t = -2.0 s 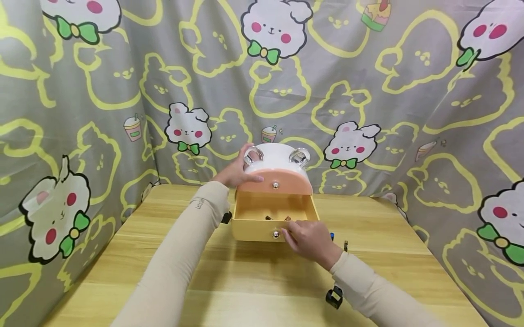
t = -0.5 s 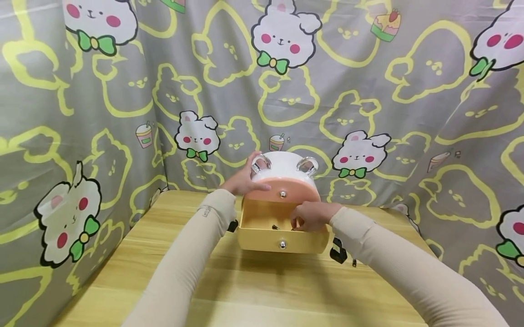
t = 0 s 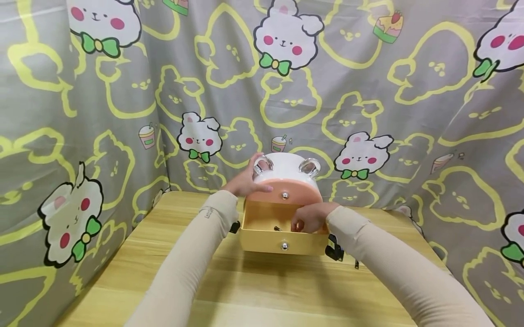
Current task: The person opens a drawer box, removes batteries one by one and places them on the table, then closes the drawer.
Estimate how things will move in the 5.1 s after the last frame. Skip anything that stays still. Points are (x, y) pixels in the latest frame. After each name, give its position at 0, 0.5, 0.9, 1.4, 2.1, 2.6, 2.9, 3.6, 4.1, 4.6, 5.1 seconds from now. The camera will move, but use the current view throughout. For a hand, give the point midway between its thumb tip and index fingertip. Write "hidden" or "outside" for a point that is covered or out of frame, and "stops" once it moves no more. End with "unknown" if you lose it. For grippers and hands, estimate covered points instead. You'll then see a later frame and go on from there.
thicker black and gold battery: hidden hidden hidden hidden (284, 230) (285, 226) (286, 225) (291, 226) (292, 225) (293, 222) (293, 214)

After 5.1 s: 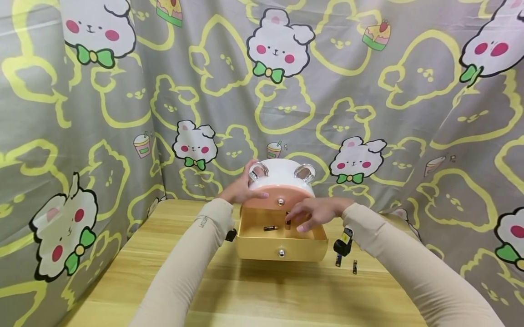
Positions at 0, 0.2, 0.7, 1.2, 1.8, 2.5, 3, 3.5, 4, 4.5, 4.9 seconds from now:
slim black and gold battery: (270, 228) (270, 228) (270, 228) (270, 228) (270, 228) (267, 227) (271, 224) (280, 226) (284, 227) stops
thicker black and gold battery: (288, 219) (286, 214) (265, 234) stops
right hand: (291, 227) (290, 218) (290, 208) (281, 226) (278, 233) (273, 237) (278, 237) (287, 239) (293, 242) (293, 239) (293, 237)

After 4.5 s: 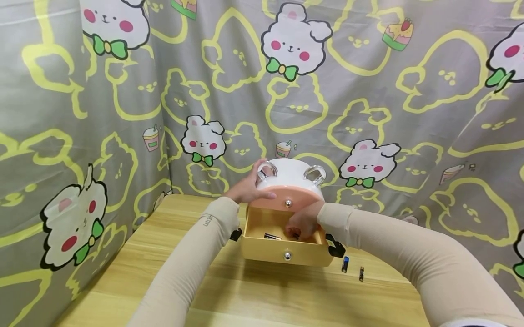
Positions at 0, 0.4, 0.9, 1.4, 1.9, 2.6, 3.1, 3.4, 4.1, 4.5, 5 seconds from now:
slim black and gold battery: (295, 232) (295, 233) (296, 230) (299, 229) (303, 225) (307, 219) (314, 218) (321, 218) (338, 224) (349, 230) (357, 241)
right hand: (301, 242) (301, 241) (305, 237) (302, 233) (302, 229) (306, 220) (314, 219) (319, 218) (337, 220) (348, 226) (357, 238)

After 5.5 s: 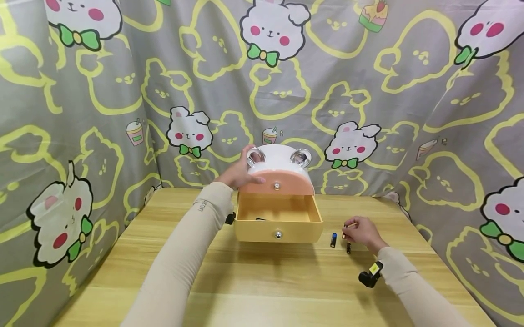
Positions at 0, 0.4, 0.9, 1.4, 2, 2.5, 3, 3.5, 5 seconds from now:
slim black and gold battery: (344, 233) (340, 241) stops
right hand: (346, 230) (343, 238) (344, 242) (343, 242) (329, 215) (297, 211) (283, 217) (277, 222) (272, 227)

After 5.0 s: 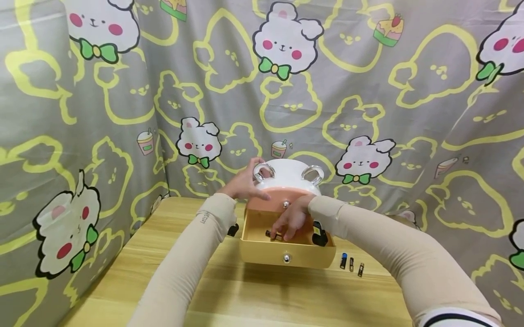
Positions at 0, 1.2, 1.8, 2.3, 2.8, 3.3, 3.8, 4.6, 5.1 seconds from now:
thicker black and gold battery: (273, 234) hidden (288, 236) (289, 234) (295, 227) (301, 219) (314, 214) (347, 222) (356, 232)
right hand: (279, 243) (298, 244) (288, 237) (291, 234) unknown

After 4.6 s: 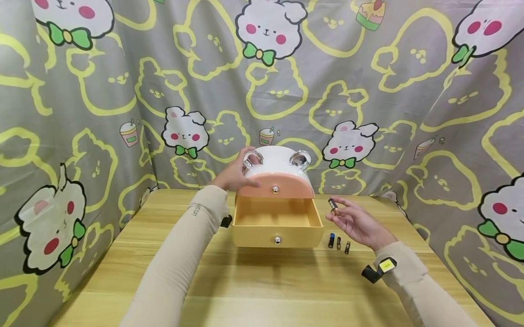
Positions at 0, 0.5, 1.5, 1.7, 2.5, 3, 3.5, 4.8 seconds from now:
thicker black and gold battery: (333, 205) (342, 214) (350, 235) (353, 239) (357, 248) (356, 249) stops
right hand: (335, 205) (342, 216) (350, 237) (351, 241) (355, 252) (355, 253) (357, 248) (277, 252)

